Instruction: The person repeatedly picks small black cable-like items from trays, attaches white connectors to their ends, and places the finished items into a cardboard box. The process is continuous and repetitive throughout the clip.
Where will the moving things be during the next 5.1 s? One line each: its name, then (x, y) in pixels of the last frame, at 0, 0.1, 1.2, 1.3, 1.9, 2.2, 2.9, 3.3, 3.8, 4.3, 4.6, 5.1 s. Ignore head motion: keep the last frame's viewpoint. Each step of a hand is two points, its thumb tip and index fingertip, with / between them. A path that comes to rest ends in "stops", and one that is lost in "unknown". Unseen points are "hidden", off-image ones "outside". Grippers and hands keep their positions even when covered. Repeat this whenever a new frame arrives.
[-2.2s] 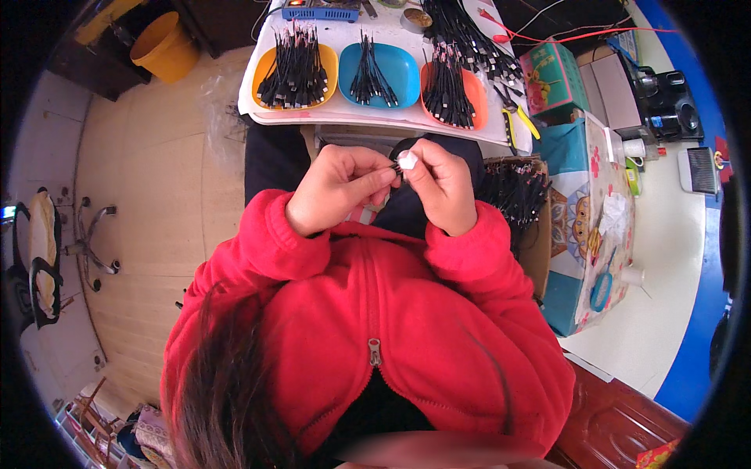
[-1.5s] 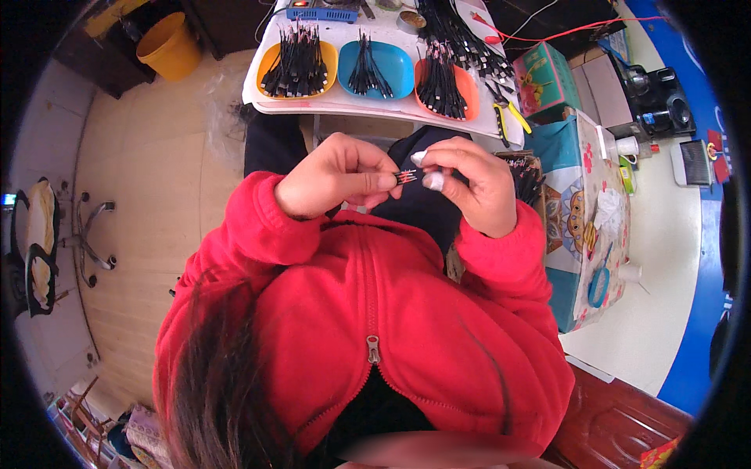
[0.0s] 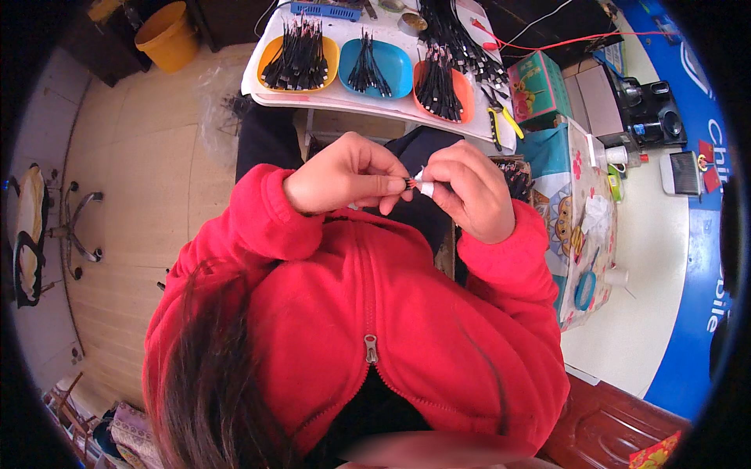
black multi-head cable assembly: (411, 184) (410, 174) (411, 183) (409, 175) (402, 183) (404, 204) (405, 202) (405, 203) (408, 202) (433, 217) (430, 191) (417, 71)
left hand: (398, 188)/(402, 197) (396, 184)/(401, 183) (399, 186)/(402, 187) (395, 180)/(400, 177) (392, 180)/(400, 181) (394, 198)/(403, 197) (390, 195)/(406, 197) (393, 200)/(401, 200) (398, 201)/(406, 197) (421, 211)/(435, 212) (419, 195)/(427, 191) (407, 74)/(409, 71)
right hand: (429, 186)/(432, 171) (426, 181)/(430, 168) (425, 188)/(429, 176) (420, 184)/(425, 173) (418, 191)/(422, 179) (427, 200)/(421, 202) (422, 210)/(420, 202) (427, 208)/(431, 193) (433, 211)/(427, 202) (437, 219)/(452, 213) (446, 191)/(440, 181) (438, 92)/(439, 69)

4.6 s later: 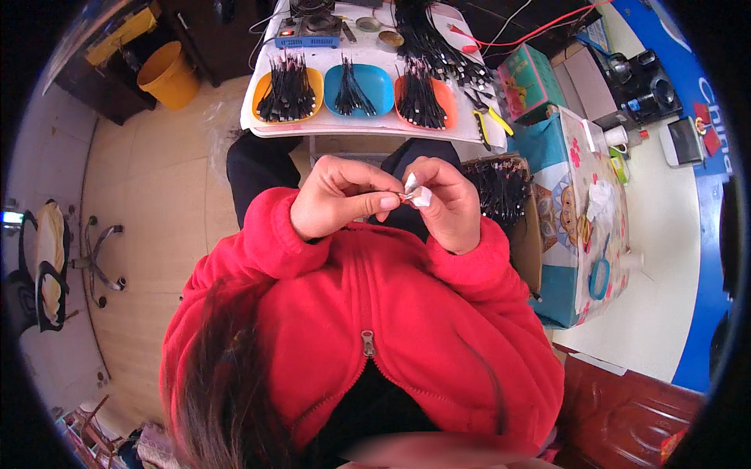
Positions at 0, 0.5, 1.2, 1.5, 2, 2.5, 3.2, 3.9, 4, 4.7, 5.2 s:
black multi-head cable assembly: (402, 197) (381, 90) (393, 47) (393, 50) (384, 41) (315, 24) (320, 30) (336, 30) (355, 46) (593, 234) (502, 195)
left hand: (392, 201)/(401, 197) (372, 95)/(374, 92) (386, 47)/(388, 48) (380, 52)/(385, 53) (380, 41)/(377, 40) (310, 25)/(314, 23) (309, 30)/(311, 29) (330, 37)/(330, 30) (346, 54)/(345, 44) (340, 156)/(349, 151) (300, 118)/(304, 112)
right hand: (416, 195)/(411, 186) (410, 104)/(409, 83) (393, 63)/(397, 44) (391, 63)/(396, 45) (397, 59)/(399, 38) (424, 83)/(419, 59) (421, 111)/(415, 98) (409, 128)/(405, 112) (392, 120)/(390, 94) (581, 247)/(568, 241) (510, 182)/(513, 186)

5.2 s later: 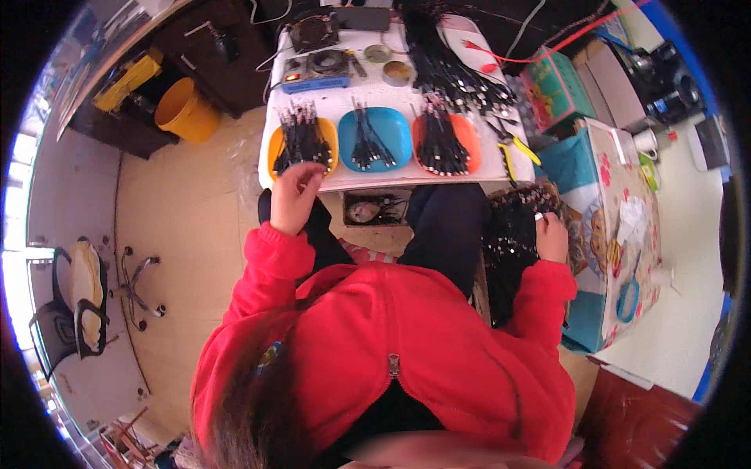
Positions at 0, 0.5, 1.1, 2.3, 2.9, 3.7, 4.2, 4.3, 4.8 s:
short black cable: hidden hidden (305, 142) (360, 241) (375, 207) (376, 208) (302, 131) hidden hidden
short black cable: hidden hidden (373, 110) (385, 225) (401, 195) (402, 193) (382, 202) (384, 201) (389, 198)
left hand: (318, 176)/(321, 168) (299, 138)/(292, 142) (298, 134)/(303, 131) (353, 211)/(367, 209) (367, 188)/(366, 185) (367, 204)/(373, 197) (308, 134)/(299, 133) (304, 133)/(295, 133) (300, 130)/(305, 125)
right hand: (538, 215)/(541, 217) (379, 131)/(385, 131) (376, 120)/(378, 115) (383, 245)/(391, 239) (402, 216)/(400, 211) (404, 213)/(402, 208) (388, 219)/(386, 216) stops

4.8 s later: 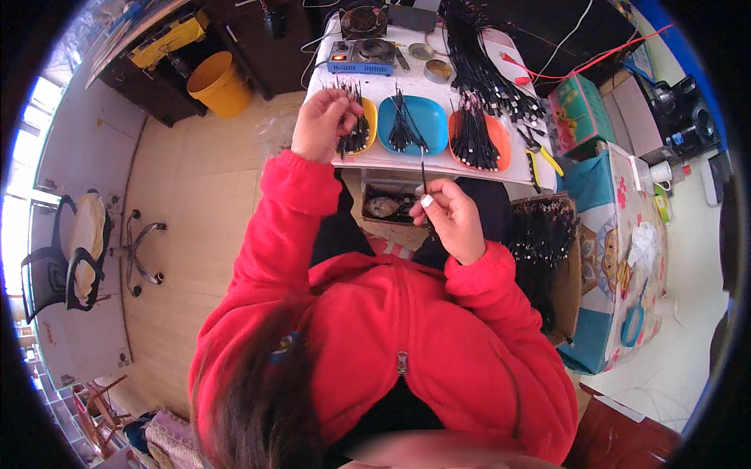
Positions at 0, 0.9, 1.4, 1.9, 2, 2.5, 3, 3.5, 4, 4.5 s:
short black cable: (424, 178) (423, 220) (435, 214) (435, 224) (435, 226) (433, 218) (428, 198) (409, 173) (409, 185) (432, 190)
short black cable: (349, 123) (413, 222) (431, 214) (433, 224) (433, 225) (432, 218) (426, 198) (408, 173) (408, 185) (429, 190)
short black cable: hidden hidden hidden hidden hidden hidden hidden (453, 109) (426, 169) (438, 188)
left hand: (346, 100)/(350, 98) (414, 199)/(422, 200) (428, 210)/(433, 206) (429, 223)/(432, 202) (431, 226)/(432, 203) (429, 218)/(427, 200) (421, 197)/(428, 195) (408, 172)/(413, 173) (408, 160)/(416, 157) (424, 192)/(432, 188)
right hand: (424, 200)/(423, 193) (418, 233)/(424, 234) (448, 223)/(453, 213) (454, 221)/(446, 215) (453, 223)/(445, 217) (450, 218)/(441, 209) (438, 186)/(430, 177) (455, 113)/(458, 116) (430, 188)/(434, 184) (451, 197)/(451, 193)

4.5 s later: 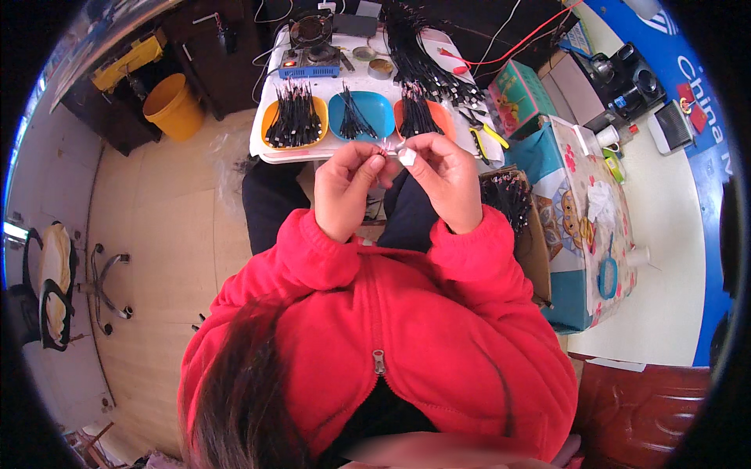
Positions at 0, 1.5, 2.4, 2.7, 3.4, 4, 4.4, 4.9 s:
short black cable: (385, 156) (386, 152) (381, 159) (383, 162) (392, 180) (378, 138) (370, 132) (372, 130)
short black cable: (383, 156) (385, 152) (380, 160) (382, 162) (391, 180) (377, 138) (369, 132) (371, 130)
short black cable: (391, 154) (387, 152) (382, 159) (384, 162) (394, 180) (380, 138) (372, 132) (374, 130)
left hand: (378, 160)/(384, 156) (379, 160)/(385, 152) (378, 162)/(380, 158) (378, 168)/(384, 163) (385, 186)/(395, 185) (373, 145)/(382, 143) (366, 139)/(376, 136) (371, 134)/(381, 133)
right hand: (403, 158)/(403, 156) (392, 144)/(388, 143) (388, 156)/(389, 152) (390, 157)/(388, 155) (400, 166)/(381, 160) (445, 78)/(448, 75) (452, 78)/(455, 77) (465, 76)/(465, 83)

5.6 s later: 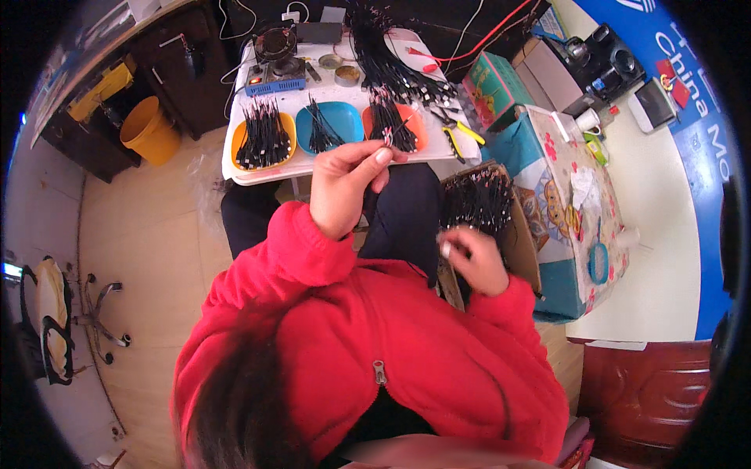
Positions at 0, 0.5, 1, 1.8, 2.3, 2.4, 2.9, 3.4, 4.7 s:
short black cable: (387, 143) (371, 196) (366, 189) (367, 192) (368, 198) (365, 194) (368, 182) (381, 190) (392, 206)
short black cable: (386, 143) (370, 196) (365, 189) (365, 192) (367, 198) (364, 195) (367, 182) (380, 190) (391, 206)
short black cable: (390, 143) (373, 196) (368, 189) (369, 192) (369, 198) (366, 194) (370, 182) (383, 190) (393, 206)
long black USB cable: (437, 252) (376, 193) (374, 173) (374, 179) (371, 193) (378, 177) (381, 190) (390, 183) (389, 213)
left hand: (385, 151)/(399, 153) (363, 207)/(372, 200) (360, 201)/(369, 197) (359, 202)/(371, 199) (364, 207)/(375, 202) (361, 204)/(373, 198) (363, 192)/(373, 184) (371, 195)/(385, 200) (379, 215)/(392, 212)
right hand: (446, 251)/(444, 242) (395, 195)/(381, 179) (395, 206)/(387, 192) (395, 201)/(389, 179) (387, 186)/(390, 172) (409, 175)/(412, 156) (395, 188)/(402, 185) (406, 194)/(403, 185) (404, 194)/(388, 186)

